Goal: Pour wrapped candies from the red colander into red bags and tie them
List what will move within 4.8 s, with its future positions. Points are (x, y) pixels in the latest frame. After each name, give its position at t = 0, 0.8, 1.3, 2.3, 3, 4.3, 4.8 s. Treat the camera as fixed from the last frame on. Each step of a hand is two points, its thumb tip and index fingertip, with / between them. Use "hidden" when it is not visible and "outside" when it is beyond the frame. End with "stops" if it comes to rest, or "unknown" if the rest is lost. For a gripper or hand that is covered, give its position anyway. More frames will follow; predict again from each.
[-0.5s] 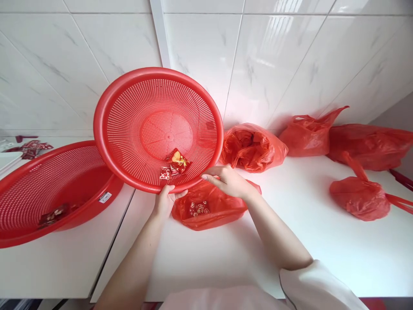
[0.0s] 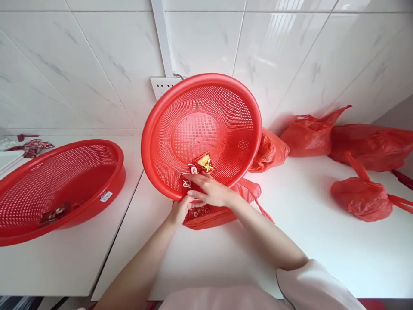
red plastic colander: (201, 138) (152, 133) (172, 131) (168, 127) (172, 129) (169, 130) (195, 132)
red and gold snack packet: (205, 163) (180, 155) (191, 157) (190, 155) (190, 156) (189, 157) (202, 160)
red packet with white lettering: (187, 181) (203, 187) (204, 197) stops
small red and white candy: (193, 170) (181, 168) (190, 172) (209, 166) (217, 163) (220, 188) (221, 209)
left hand: (195, 193)/(196, 181) (173, 182)/(176, 175) (185, 188)/(187, 179) (183, 186)/(182, 173) (185, 187)/(183, 173) (183, 186)/(183, 180) (192, 192)/(196, 185)
right hand: (190, 195)/(183, 176) (213, 186)/(200, 187) (202, 182)/(193, 174) (211, 170)/(204, 157) (218, 156)/(211, 157) (222, 194)/(215, 194) (204, 173)/(207, 154)

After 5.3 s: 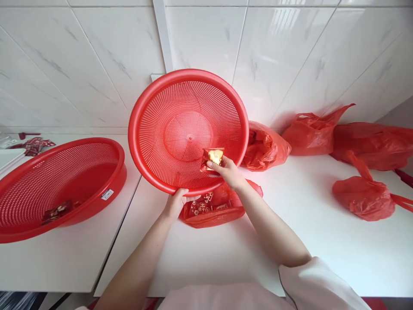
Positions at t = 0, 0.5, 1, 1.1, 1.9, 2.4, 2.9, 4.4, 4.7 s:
red plastic colander: (188, 133) (167, 145) (168, 148) stops
red and gold snack packet: (214, 158) (214, 162) (212, 166) (212, 168) (193, 178) (193, 178) (194, 183) (205, 187) (197, 191)
left hand: (189, 188)/(192, 181) (172, 179)/(178, 175) (157, 174)/(156, 174) (151, 177)/(145, 175) (187, 186)/(193, 182) (187, 187)/(192, 183) (186, 190)/(193, 186) (195, 192)/(194, 199) (184, 183)/(183, 191)
right hand: (209, 163)/(207, 157) (215, 158)/(210, 162) (211, 163)/(210, 167) (211, 164)/(208, 167) (192, 190)/(191, 193) (191, 191)/(185, 190) (197, 184)/(197, 193) (208, 170)/(213, 181) (203, 188)/(210, 194)

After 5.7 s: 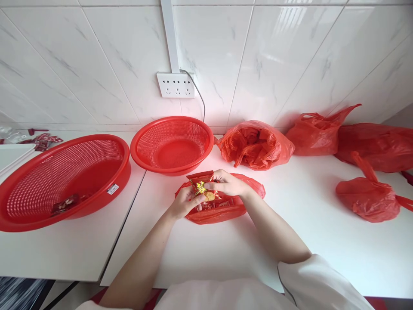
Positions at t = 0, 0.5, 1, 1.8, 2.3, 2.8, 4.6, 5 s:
red plastic colander: (172, 146) (172, 146) (172, 146) (172, 146) (172, 146) (172, 146) hidden (65, 187)
red colander with white label: (63, 182) (63, 182) (63, 182) (63, 182) (63, 182) hidden (178, 148) (178, 148)
red and gold snack packet: (203, 188) (203, 185) (202, 186) (204, 179) (229, 195) (232, 198) stops
left hand: (205, 196)/(207, 193) (204, 194)/(204, 196) (205, 196)/(203, 197) (200, 189)/(204, 192) (194, 185)/(195, 193) unknown
right hand: (206, 189)/(202, 193) (206, 176)/(213, 187) (206, 174)/(204, 181) (206, 171)/(204, 170) (224, 185)/(218, 182) (208, 171)/(202, 152) unknown

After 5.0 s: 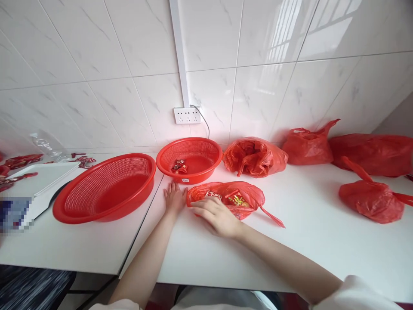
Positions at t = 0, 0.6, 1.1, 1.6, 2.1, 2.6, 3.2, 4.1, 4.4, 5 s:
red plastic bag with candies: (227, 199) (227, 199) (227, 199) (227, 199) (227, 199) (222, 198) (217, 186) (212, 195) (216, 185) (225, 183)
left hand: (184, 187)/(175, 180) (185, 186)/(177, 180) (183, 190)/(177, 182) (186, 195)/(188, 192) (190, 197)/(192, 192) (187, 184)/(192, 188) (173, 165)/(176, 169) (202, 175)/(208, 176) (195, 165)/(194, 169) (235, 187)/(238, 181)
right hand: (204, 218)/(191, 209) (252, 201)/(249, 197) (246, 205)/(245, 192) (262, 193)/(268, 181) (278, 192)/(276, 190) (260, 193)/(265, 184) (265, 163)/(262, 160) (229, 158)/(225, 157) (238, 159)/(242, 161) (227, 171)/(223, 169)

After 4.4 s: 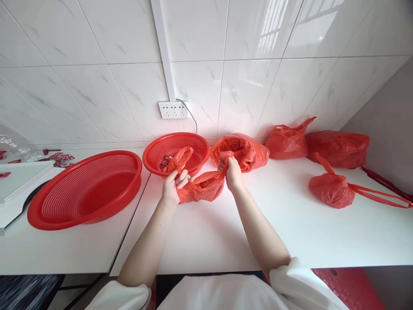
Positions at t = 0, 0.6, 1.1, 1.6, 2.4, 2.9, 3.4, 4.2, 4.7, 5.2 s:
red plastic bag with candies: (202, 187) (210, 185) (197, 190) (189, 177) (196, 185) (194, 195) (206, 177) (236, 194) (302, 187) (302, 187)
left hand: (181, 168)/(180, 171) (219, 189)/(222, 181) (197, 165)/(195, 182) (185, 157)/(196, 154) (190, 171)/(198, 168) (195, 168)/(200, 169) (175, 159)/(182, 167) (180, 160)/(182, 164) (182, 164)/(184, 170) (184, 167)/(184, 175)
right hand: (223, 160)/(226, 163) (211, 175)/(208, 172) (214, 174)/(212, 173) (222, 172)/(226, 185) (205, 180)/(196, 158) (205, 167)/(203, 176) (238, 149)/(244, 165) (245, 190)/(234, 187) (238, 167)/(235, 168) (244, 162)/(241, 159)

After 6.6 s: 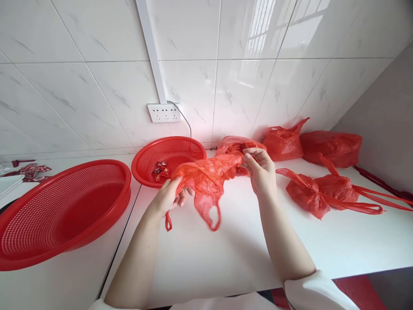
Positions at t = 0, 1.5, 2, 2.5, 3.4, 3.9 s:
empty red plastic bag: (206, 181) (220, 193) (213, 184) (210, 189) (210, 215) (208, 215)
left hand: (183, 175)/(188, 192) (223, 218)/(233, 223) (212, 200)/(214, 199) (197, 195)/(191, 190) (196, 222)/(191, 220) (185, 225)/(209, 214)

